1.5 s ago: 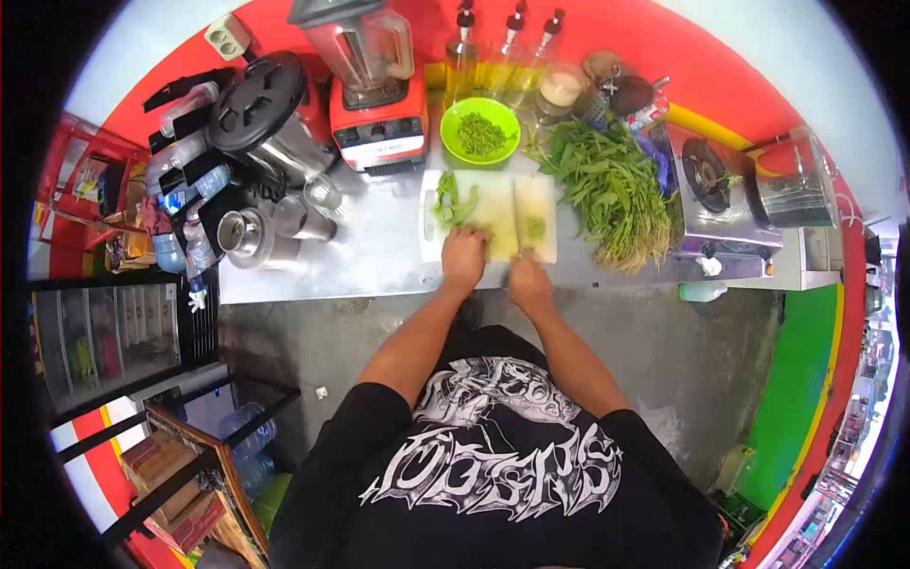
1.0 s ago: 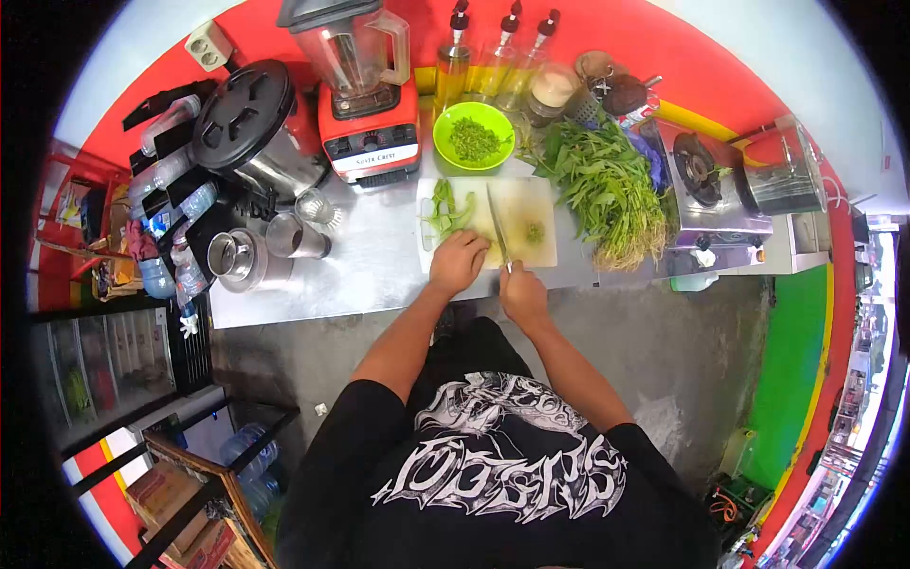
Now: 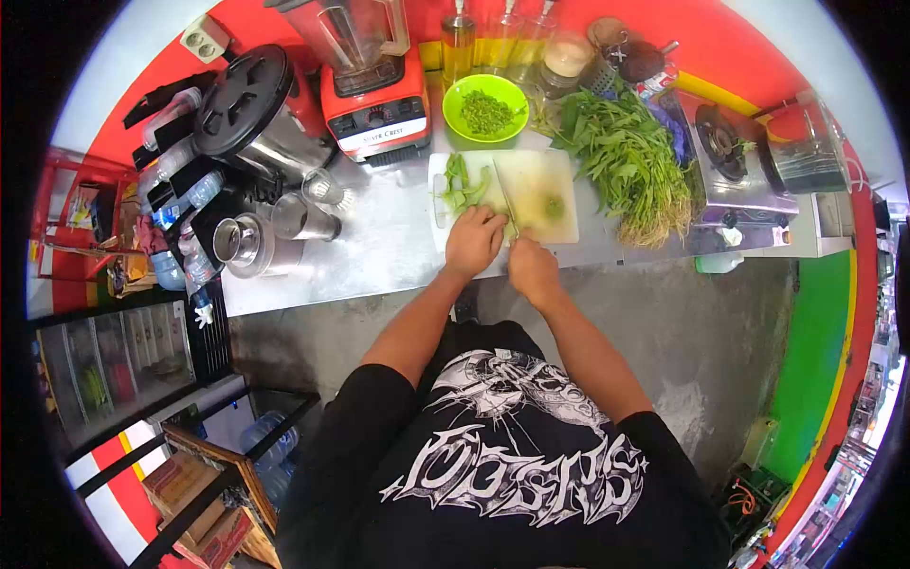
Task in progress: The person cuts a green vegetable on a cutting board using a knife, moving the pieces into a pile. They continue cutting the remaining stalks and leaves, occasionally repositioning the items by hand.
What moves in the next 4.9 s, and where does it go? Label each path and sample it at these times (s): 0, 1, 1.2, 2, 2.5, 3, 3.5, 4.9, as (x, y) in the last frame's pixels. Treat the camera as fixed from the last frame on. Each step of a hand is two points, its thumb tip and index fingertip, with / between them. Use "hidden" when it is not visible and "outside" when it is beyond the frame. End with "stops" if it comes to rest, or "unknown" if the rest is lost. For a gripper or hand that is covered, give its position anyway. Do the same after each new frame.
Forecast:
kitchen knife: (510, 212) (501, 212) (505, 215) (503, 216) (500, 210) (497, 209) (516, 216) (540, 206)
right hand: (517, 241)/(524, 238) (510, 244)/(518, 241) (509, 248)/(516, 245) (507, 246)/(516, 245) (504, 237)/(513, 237) (501, 234)/(512, 235) (517, 242)/(530, 240) (544, 228)/(554, 228)

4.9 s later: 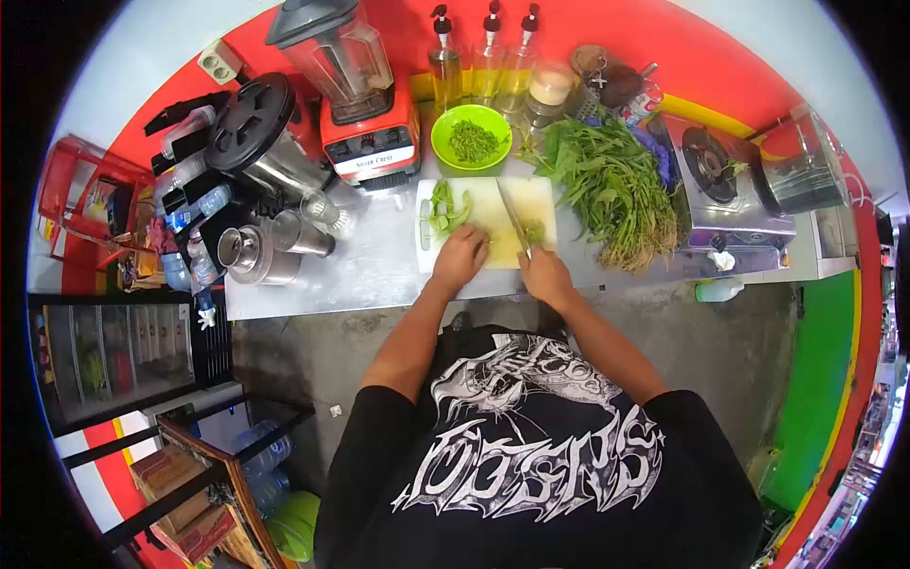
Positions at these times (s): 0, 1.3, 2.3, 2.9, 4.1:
kitchen knife: (519, 230) (500, 239) (499, 235) (496, 233) (491, 236)
right hand: (522, 252)/(534, 252) (502, 265)/(515, 264) (501, 260)/(511, 259) stops

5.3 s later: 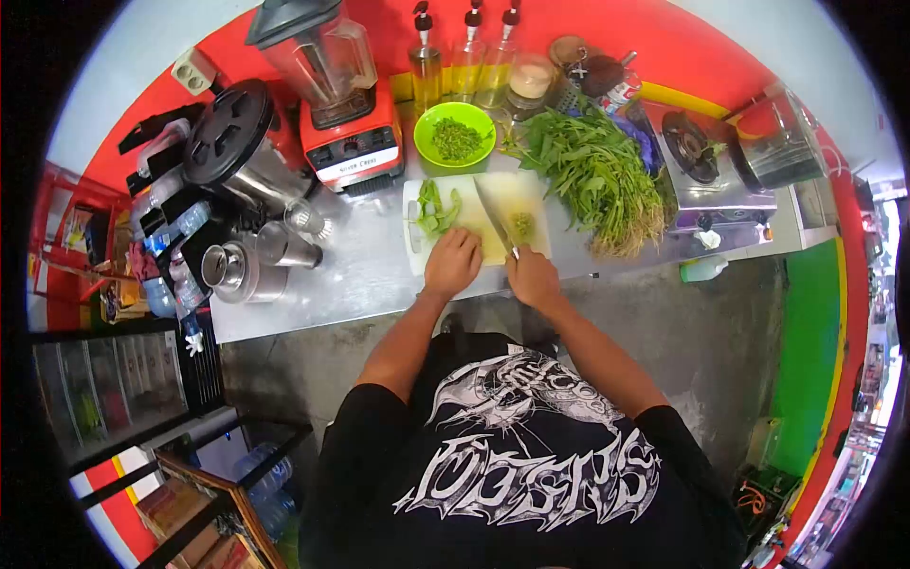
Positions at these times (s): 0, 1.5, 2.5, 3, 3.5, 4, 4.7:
kitchen knife: (502, 232) (479, 240) (478, 242) (472, 235) stops
right hand: (509, 255)/(521, 251) (491, 274)/(497, 265) (489, 284)/(496, 264) (483, 275)/(488, 261) (483, 281)/(489, 264) (482, 280)/(488, 260) (476, 278)/(488, 266)

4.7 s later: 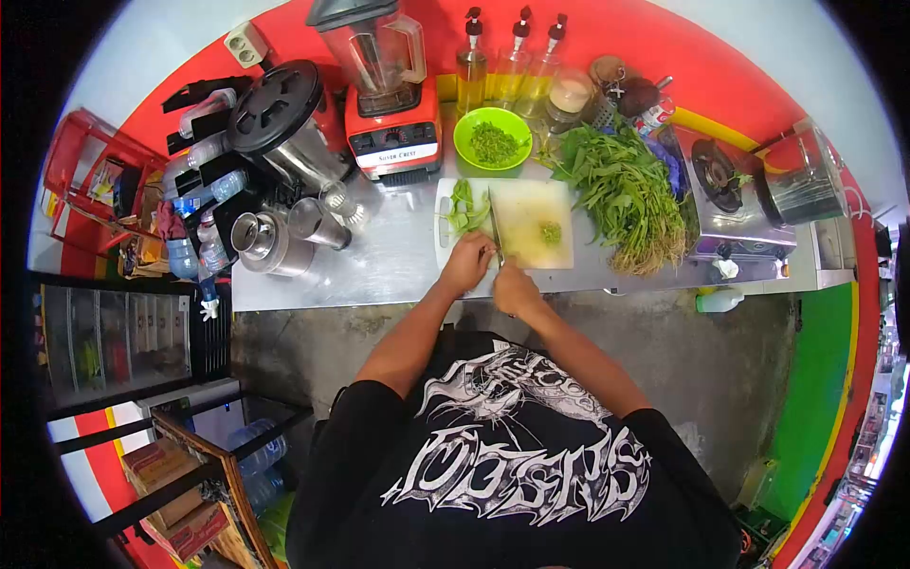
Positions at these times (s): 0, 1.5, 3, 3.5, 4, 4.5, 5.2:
kitchen knife: (498, 239) (553, 262) (550, 247) (543, 250) (548, 252) (538, 241) (533, 241)
green vegetable strip: hidden (469, 221) (469, 221) (467, 225) (477, 222) (511, 236) (518, 243)
left hand: (493, 247)/(491, 247) (460, 244)/(455, 229) (457, 234)/(452, 228) (459, 237)/(455, 232) (474, 222)/(473, 223) (512, 249)/(514, 240) (518, 247)/(519, 234)
right hand: (499, 278)/(511, 269) (566, 289)/(572, 288) (559, 275)/(565, 272) (553, 277)/(559, 271) (560, 281)/(565, 275) (542, 270)/(550, 266) (537, 269)/(547, 260)

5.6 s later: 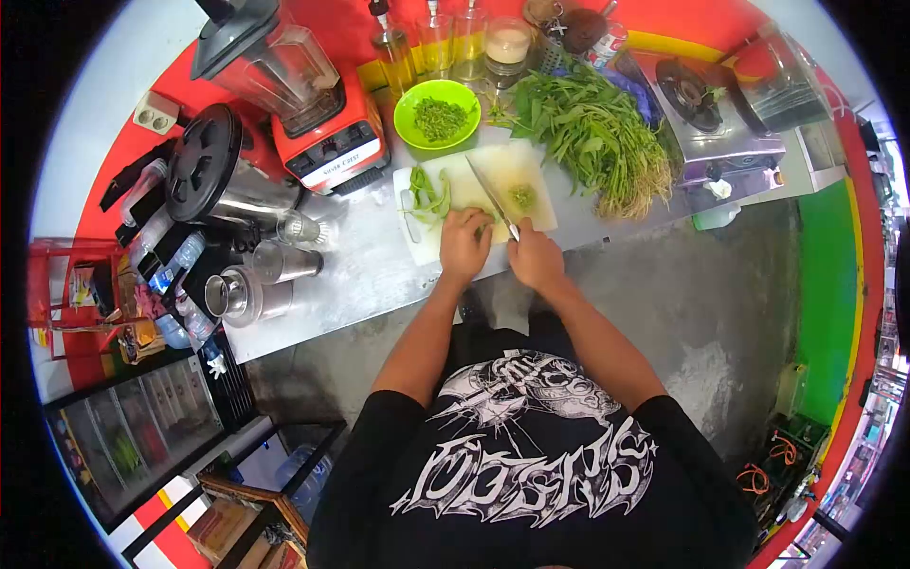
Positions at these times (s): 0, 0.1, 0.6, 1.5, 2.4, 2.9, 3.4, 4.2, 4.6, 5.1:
kitchen knife: (502, 209) (502, 211) (500, 212) (492, 212) (492, 218) (490, 219) stops
right hand: (512, 240)/(524, 230) (510, 239)/(524, 232) (510, 235)/(524, 233) (510, 241)/(514, 237) (510, 250)/(515, 243) (506, 249)/(512, 238) stops

